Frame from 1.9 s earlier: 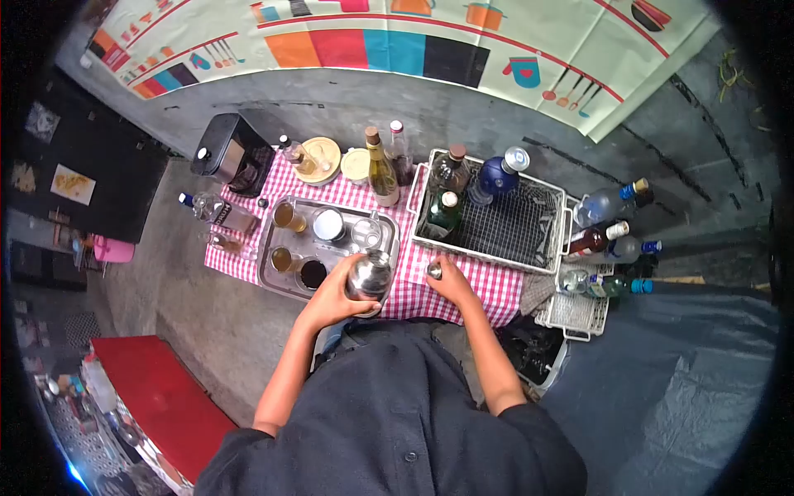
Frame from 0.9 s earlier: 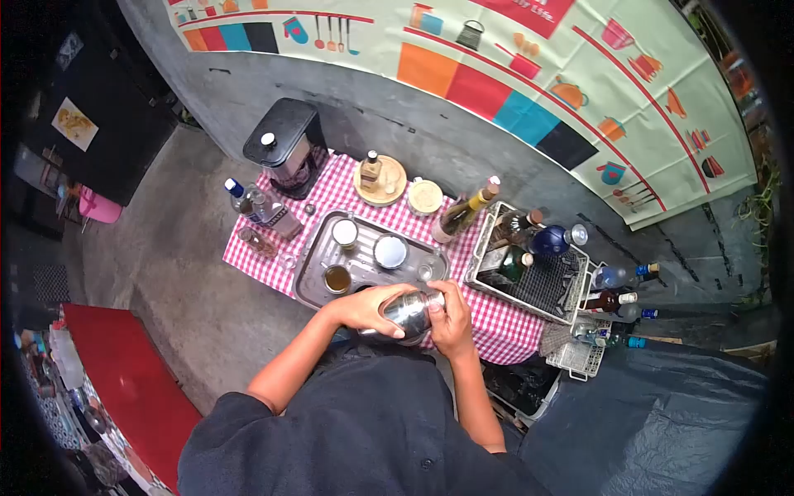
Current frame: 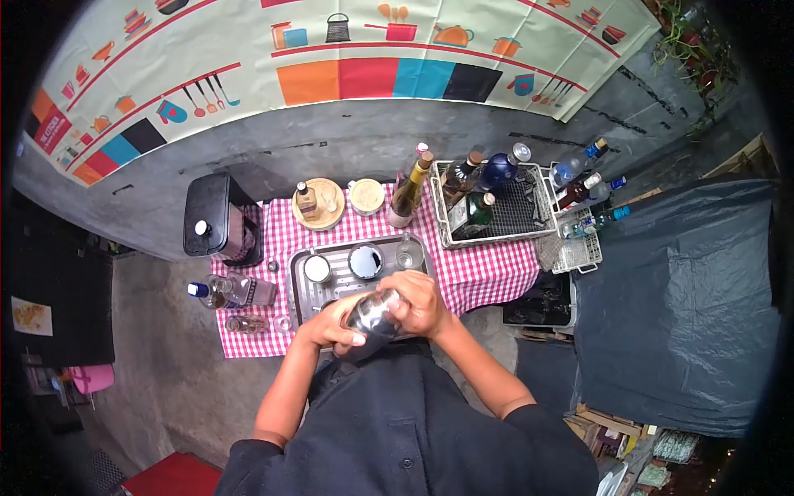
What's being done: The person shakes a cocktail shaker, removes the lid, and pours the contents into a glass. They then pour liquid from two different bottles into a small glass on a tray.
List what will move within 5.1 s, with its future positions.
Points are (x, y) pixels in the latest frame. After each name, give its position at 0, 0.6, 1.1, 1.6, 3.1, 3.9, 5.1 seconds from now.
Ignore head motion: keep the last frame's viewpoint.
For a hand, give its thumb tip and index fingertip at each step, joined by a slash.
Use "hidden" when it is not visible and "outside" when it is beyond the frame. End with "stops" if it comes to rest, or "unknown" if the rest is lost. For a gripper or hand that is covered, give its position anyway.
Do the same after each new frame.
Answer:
steel cocktail shaker cup: (363, 332) (449, 320) (494, 291) (490, 274) (441, 305) (553, 318) (466, 282)
domed steel shaker strainer lid: (383, 311) (458, 304) (490, 281) (481, 261) (455, 285) (553, 284) (465, 260)
small steel shaker cap: (397, 301) (480, 291) (509, 269) (491, 250) (468, 276) (563, 266) (462, 262)
left hand: (361, 342)/(383, 298) (445, 334)/(453, 288) (494, 313)/(487, 261) (491, 296)/(466, 233) (436, 338)/(446, 287) (503, 327)/(517, 285) (474, 309)/(450, 276)
right hand: (388, 302)/(385, 290) (485, 297)/(478, 279) (516, 272)/(516, 263) (505, 288)/(480, 241) (447, 311)/(445, 272) (582, 301)/(558, 280) (467, 270)/(472, 250)

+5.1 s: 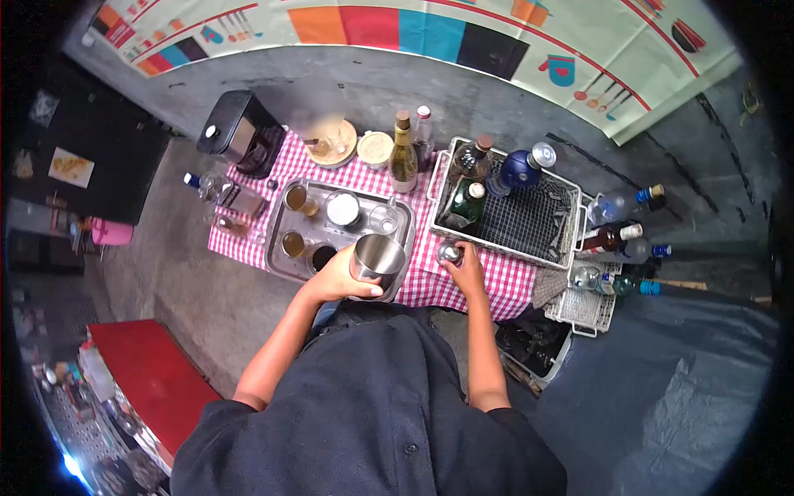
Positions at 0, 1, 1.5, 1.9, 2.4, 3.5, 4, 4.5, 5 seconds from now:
steel cocktail shaker cup: (376, 260) (253, 225) (262, 220) (275, 214) (278, 217) (270, 217) stops
left hand: (381, 294)/(385, 251) (266, 244)/(249, 208) (266, 236)/(258, 204) (278, 229)/(271, 198) (281, 232)/(275, 201) (219, 257)/(217, 247) (205, 230)/(206, 219) (214, 234)/(219, 209) (209, 231)/(214, 210)
right hand: (443, 263)/(459, 245) (322, 257)/(324, 225) (307, 256)/(318, 228) (326, 273)/(328, 234) (321, 269)/(317, 234) (269, 258)/(263, 244) (232, 246)/(237, 224) (248, 257)/(263, 228) (221, 205)/(239, 174)

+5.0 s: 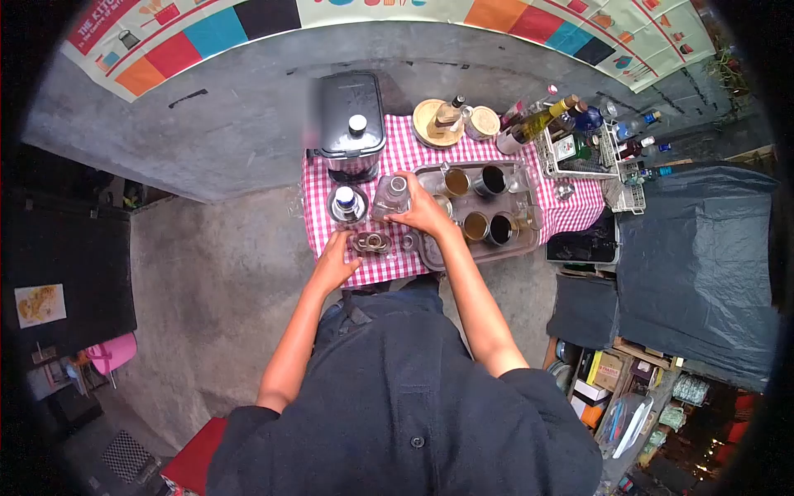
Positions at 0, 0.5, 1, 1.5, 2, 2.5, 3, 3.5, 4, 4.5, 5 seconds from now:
square clear DRUM liquor bottle: (392, 197) (404, 183) (516, 175) (524, 215) (537, 219) (533, 206) (527, 194) (520, 206) (491, 222) (467, 231) (464, 233)
small clear shot glass: (408, 243) (408, 243) (408, 243) (408, 243) (408, 242) (439, 261) (451, 218) (443, 221) (395, 234) (381, 238) (367, 242)
left hand: (359, 261)/(352, 232) (337, 265)/(326, 243) (383, 276)/(377, 266) (420, 263)/(398, 243) (414, 247)/(399, 234) (445, 265)/(428, 251) (465, 236)/(451, 196) (457, 237)/(448, 193) (417, 251)/(412, 206) unknown
right hand: (389, 217)/(401, 171) (395, 194)/(411, 171) (539, 179)/(514, 138) (528, 227)/(514, 195) (540, 230)/(528, 194) (536, 226)/(520, 179) (541, 223)/(532, 169) (542, 234)/(529, 179) (517, 251)/(507, 194) (497, 260)/(486, 202) (495, 264)/(484, 204)

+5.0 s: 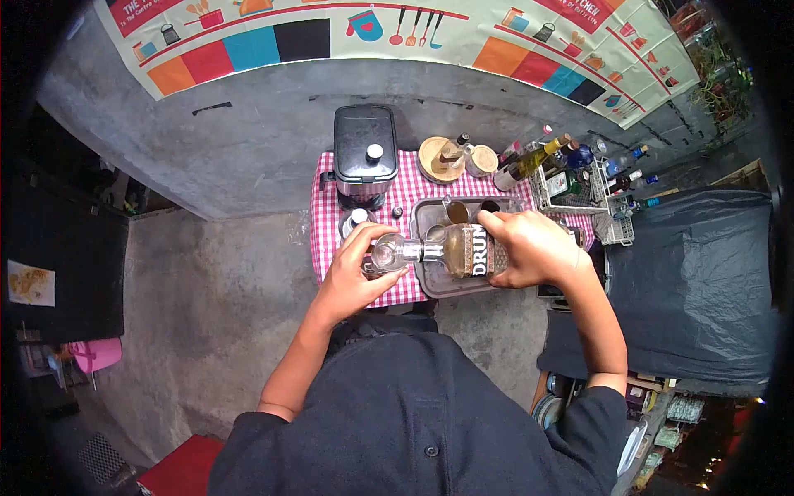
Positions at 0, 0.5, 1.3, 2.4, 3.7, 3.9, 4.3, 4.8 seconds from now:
square clear DRUM liquor bottle: (470, 250) (471, 251) (472, 251) (464, 254) (400, 210) (397, 215) (399, 221) (405, 218)
small clear shot glass: (386, 253) (388, 254) (391, 253) (383, 256) (328, 258) (335, 260) (378, 258) (440, 256)
left hand: (404, 273)/(396, 233) (405, 274)/(397, 235) (404, 272)/(399, 234) (398, 277)/(391, 236) (346, 275)/(328, 238) (352, 276)/(334, 240) (393, 275)/(376, 239) (451, 269)/(435, 240)
right hand: (497, 277)/(489, 224) (498, 278)/(491, 226) (499, 279)/(492, 225) (471, 288)/(475, 236) (394, 224)/(404, 194) (392, 226)/(402, 198) (398, 241)/(402, 209) (482, 260)/(484, 226)

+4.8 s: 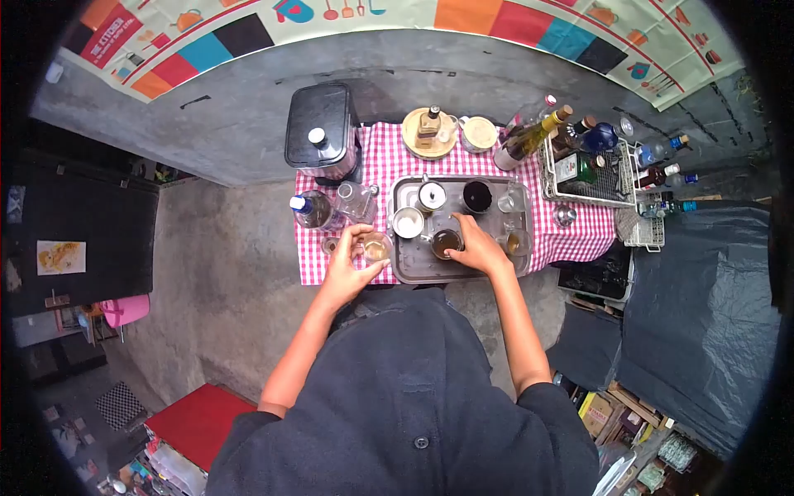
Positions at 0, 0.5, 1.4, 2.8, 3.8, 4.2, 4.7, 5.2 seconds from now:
square clear DRUM liquor bottle: (356, 202) (356, 202) (356, 202) (350, 204) (404, 178) (414, 226) (480, 242) (491, 232)
small clear shot glass: (373, 249) (396, 232) (396, 226) (286, 252) (275, 234) (336, 235) (392, 236) (392, 238)
left hand: (387, 264)/(372, 231) (408, 241)/(391, 222) (407, 231)/(389, 211) (295, 265)/(282, 239) (286, 248)/(271, 214) (348, 255)/(332, 215) (403, 258)/(386, 216) (406, 257)/(398, 209)
right hand: (448, 252)/(456, 213) (455, 258)/(458, 222) (465, 247)/(467, 214) (357, 227)/(359, 191) (405, 204)/(427, 150) (419, 255)/(429, 184) (504, 265)/(493, 203) (526, 253)/(515, 196)

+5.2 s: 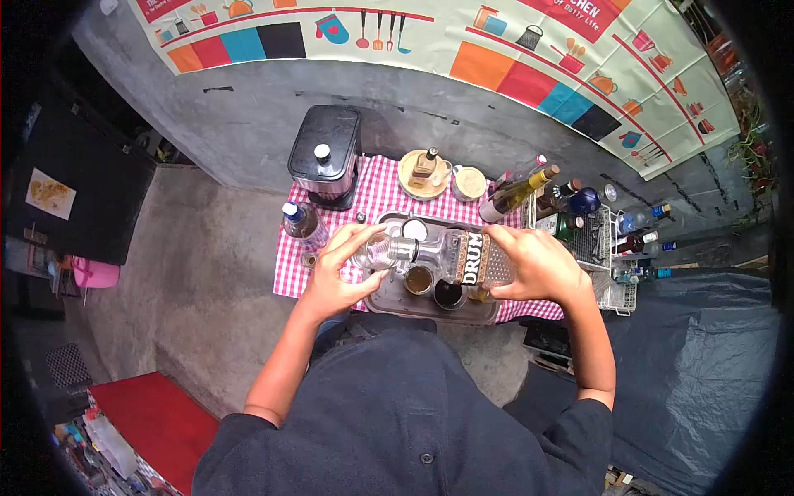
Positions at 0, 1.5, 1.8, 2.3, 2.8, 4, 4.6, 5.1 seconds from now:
square clear DRUM liquor bottle: (464, 258) (413, 238) (414, 238) (414, 241) (411, 243) (345, 203) (347, 217) (344, 220)
small clear shot glass: (373, 253) (345, 236) (344, 237) (343, 240) (336, 239) (231, 246) (232, 250) (268, 253)
left hand: (382, 274)/(384, 227) (348, 256)/(349, 217) (349, 256)/(347, 220) (348, 259)/(344, 221) (343, 260)/(338, 220) (239, 264)/(229, 227) (240, 267)/(230, 232) (277, 274)/(265, 234)
right hand: (494, 288)/(491, 234) (458, 275)/(452, 216) (457, 278)/(449, 216) (459, 279)/(451, 217) (456, 282)/(447, 219) (342, 227)/(357, 190) (342, 232)/(361, 207) (373, 254)/(384, 217)

